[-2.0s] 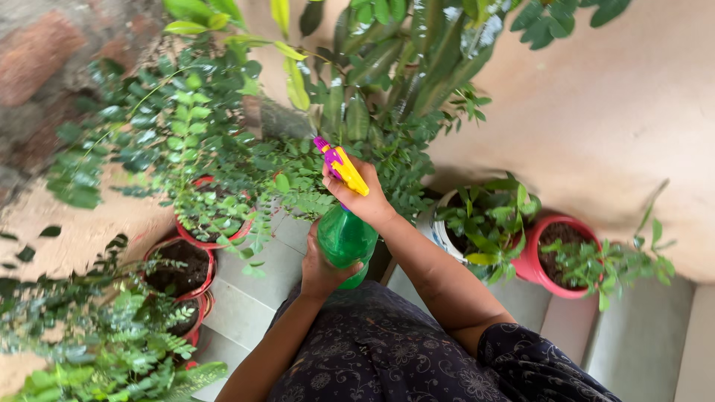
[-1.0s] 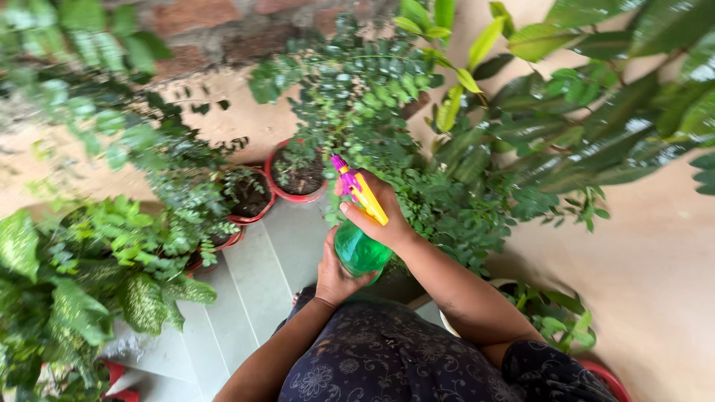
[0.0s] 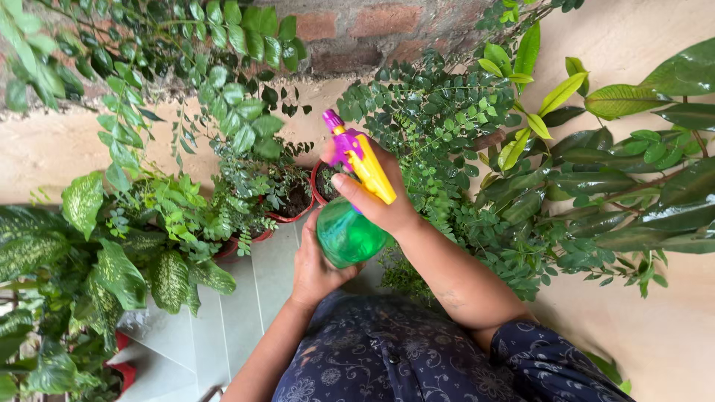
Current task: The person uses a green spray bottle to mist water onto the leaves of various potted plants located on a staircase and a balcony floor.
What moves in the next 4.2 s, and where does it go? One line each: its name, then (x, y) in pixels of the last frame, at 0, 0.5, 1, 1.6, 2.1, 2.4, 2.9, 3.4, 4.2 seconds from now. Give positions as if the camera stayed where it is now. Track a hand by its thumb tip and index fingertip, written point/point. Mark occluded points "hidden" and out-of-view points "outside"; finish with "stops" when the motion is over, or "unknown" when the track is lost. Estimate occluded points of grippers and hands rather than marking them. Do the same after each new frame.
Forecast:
green spray bottle with yellow and purple trigger: (351, 219) (354, 233) (339, 244) (366, 232) (369, 237) (366, 244) (362, 243) (356, 220) (415, 229)
left hand: (362, 260)/(319, 208) (371, 273)/(320, 228) (364, 278)/(299, 242) (386, 275)/(336, 232) (389, 278)/(340, 239) (388, 282)/(339, 247) (385, 281)/(336, 246) (373, 263)/(319, 219) (404, 278)/(389, 213)
right hand: (339, 180)/(336, 153) (330, 202)/(324, 182) (299, 218)/(298, 204) (338, 186)/(335, 174) (343, 192)/(342, 189) (340, 198)/(337, 191) (334, 201)/(331, 189) (336, 169)/(327, 145) (427, 173)/(431, 159)

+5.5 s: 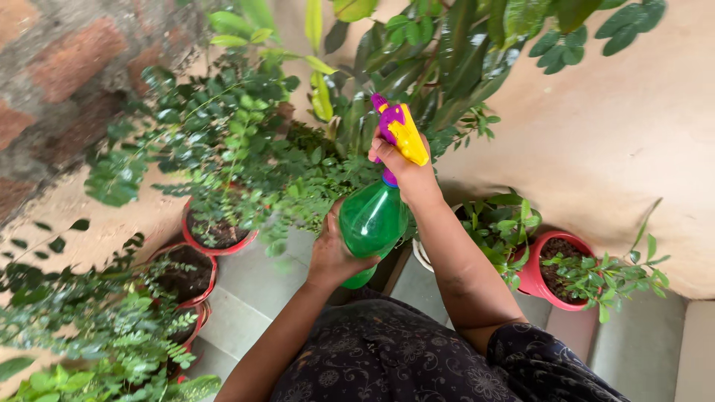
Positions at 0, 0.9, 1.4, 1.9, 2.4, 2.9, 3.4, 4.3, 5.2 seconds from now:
green spray bottle with yellow and purple trigger: (377, 208) (492, 196) (497, 193) (436, 219) (410, 246) (425, 288) (430, 311) (478, 336) (514, 335)
left hand: (377, 260)/(344, 198) (460, 245)/(456, 175) (451, 239)/(464, 163) (411, 265)/(415, 203) (388, 284)/(391, 232) (390, 306)/(418, 267) (392, 326)/(421, 291) (436, 340)/(475, 312) (460, 335)/(505, 310)
right hand: (377, 146)/(377, 134) (532, 143)/(541, 127) (556, 138)/(585, 114) (462, 164)/(471, 152) (432, 194)/(438, 189) (477, 262)/(480, 261) (483, 289)/(486, 289) (547, 332)/(542, 335) (587, 329)/(586, 329)

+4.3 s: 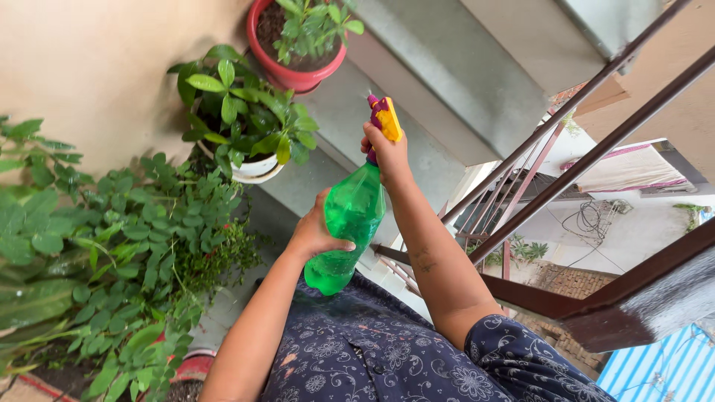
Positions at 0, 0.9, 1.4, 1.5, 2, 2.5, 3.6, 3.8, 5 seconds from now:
green spray bottle with yellow and purple trigger: (356, 201) (362, 179) (349, 193) (360, 185) (473, 90) outside outside outside hidden
left hand: (352, 249)/(332, 189) (352, 233)/(335, 167) (332, 245)/(322, 173) (338, 236)/(331, 163) (427, 156)/(426, 76) (560, 77)/outside outside outside outside
right hand: (367, 127)/(368, 128) (372, 100)/(372, 96) (368, 122)/(378, 98) (383, 115)/(396, 87) (520, 19)/outside outside outside outside unknown

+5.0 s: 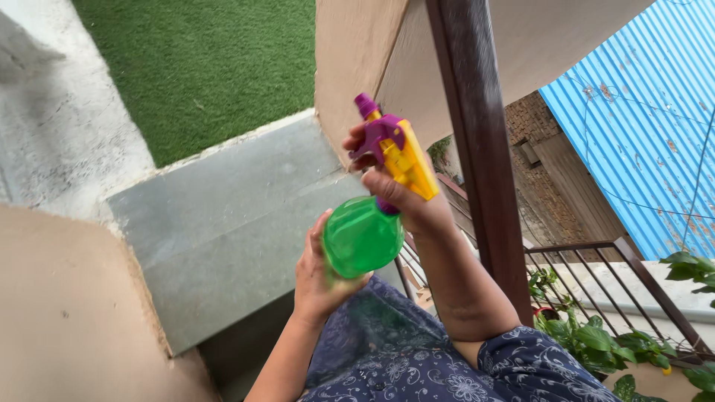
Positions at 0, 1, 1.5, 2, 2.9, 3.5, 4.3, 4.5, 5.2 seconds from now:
green spray bottle with yellow and purple trigger: (368, 227) (196, 79) outside outside outside outside outside outside outside
left hand: (369, 271)/(327, 211) (238, 179)/(166, 96) outside outside outside outside outside outside outside
right hand: (369, 180)/(366, 129) outside outside outside outside outside outside outside outside

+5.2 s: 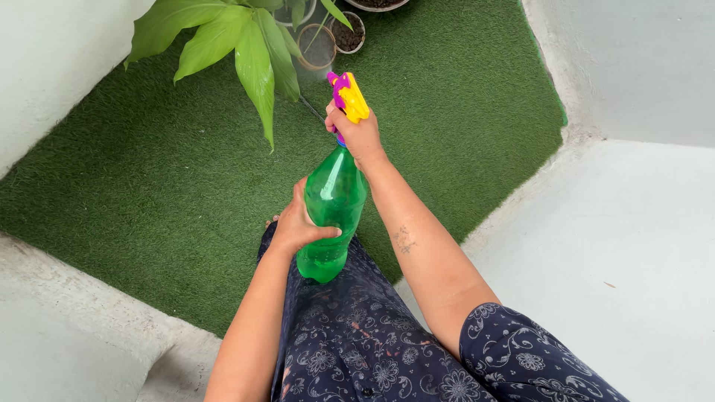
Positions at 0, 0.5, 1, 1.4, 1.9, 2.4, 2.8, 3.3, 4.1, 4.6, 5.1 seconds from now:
green spray bottle with yellow and purple trigger: (335, 188) (368, 172) (397, 160) (390, 157) (372, 160) (344, 190) (323, 208) (319, 220) (350, 191) (395, 145) (419, 119)
left hand: (339, 235)/(311, 176) (364, 219)/(342, 158) (389, 208)/(371, 145) (384, 206)/(363, 144) (371, 209)/(347, 149) (350, 235)/(320, 181) (331, 252)/(299, 199) (324, 264)/(297, 208) (344, 237)/(326, 174) (390, 191)/(370, 132) (419, 166)/(391, 109)
right hand: (328, 108)/(330, 104) (375, 87)/(376, 87) (412, 74)/(412, 74) (398, 74)/(399, 66) (372, 78)/(373, 70) (325, 115)/(327, 107) (296, 134)/(299, 121) (300, 144)/(304, 133) (361, 105)/(361, 106) (405, 62)/(405, 62) (423, 32)/(420, 36)

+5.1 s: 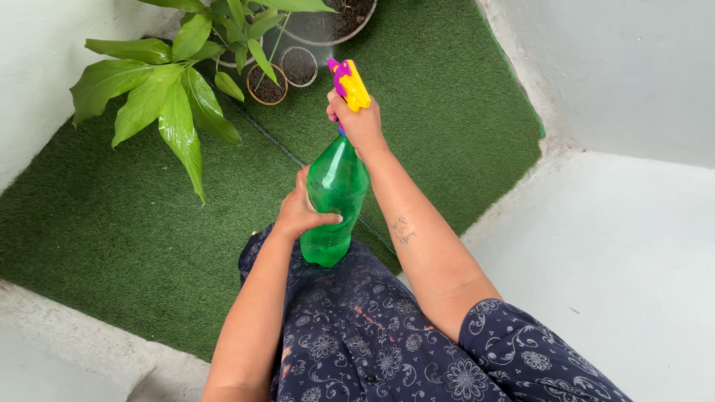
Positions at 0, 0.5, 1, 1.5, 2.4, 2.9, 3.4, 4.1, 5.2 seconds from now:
green spray bottle with yellow and purple trigger: (337, 176) (317, 182) (286, 202) (281, 211) (306, 209) (334, 178) (383, 123) (395, 106) (398, 98)
left hand: (340, 222)/(313, 164) (324, 226)/(294, 172) (300, 246)/(265, 197) (291, 255)/(258, 204) (303, 255)/(285, 194) (328, 224)/(310, 161) (384, 167)/(357, 116) (399, 146)/(371, 101) (393, 137)/(373, 86)
right hand: (330, 96)/(331, 97) (298, 104)/(301, 103) (247, 137)/(251, 129) (248, 140)/(253, 132) (304, 130)/(310, 122) (343, 95)/(348, 85) (377, 43)/(378, 39) (384, 30)/(384, 33) (408, 17)/(409, 26)

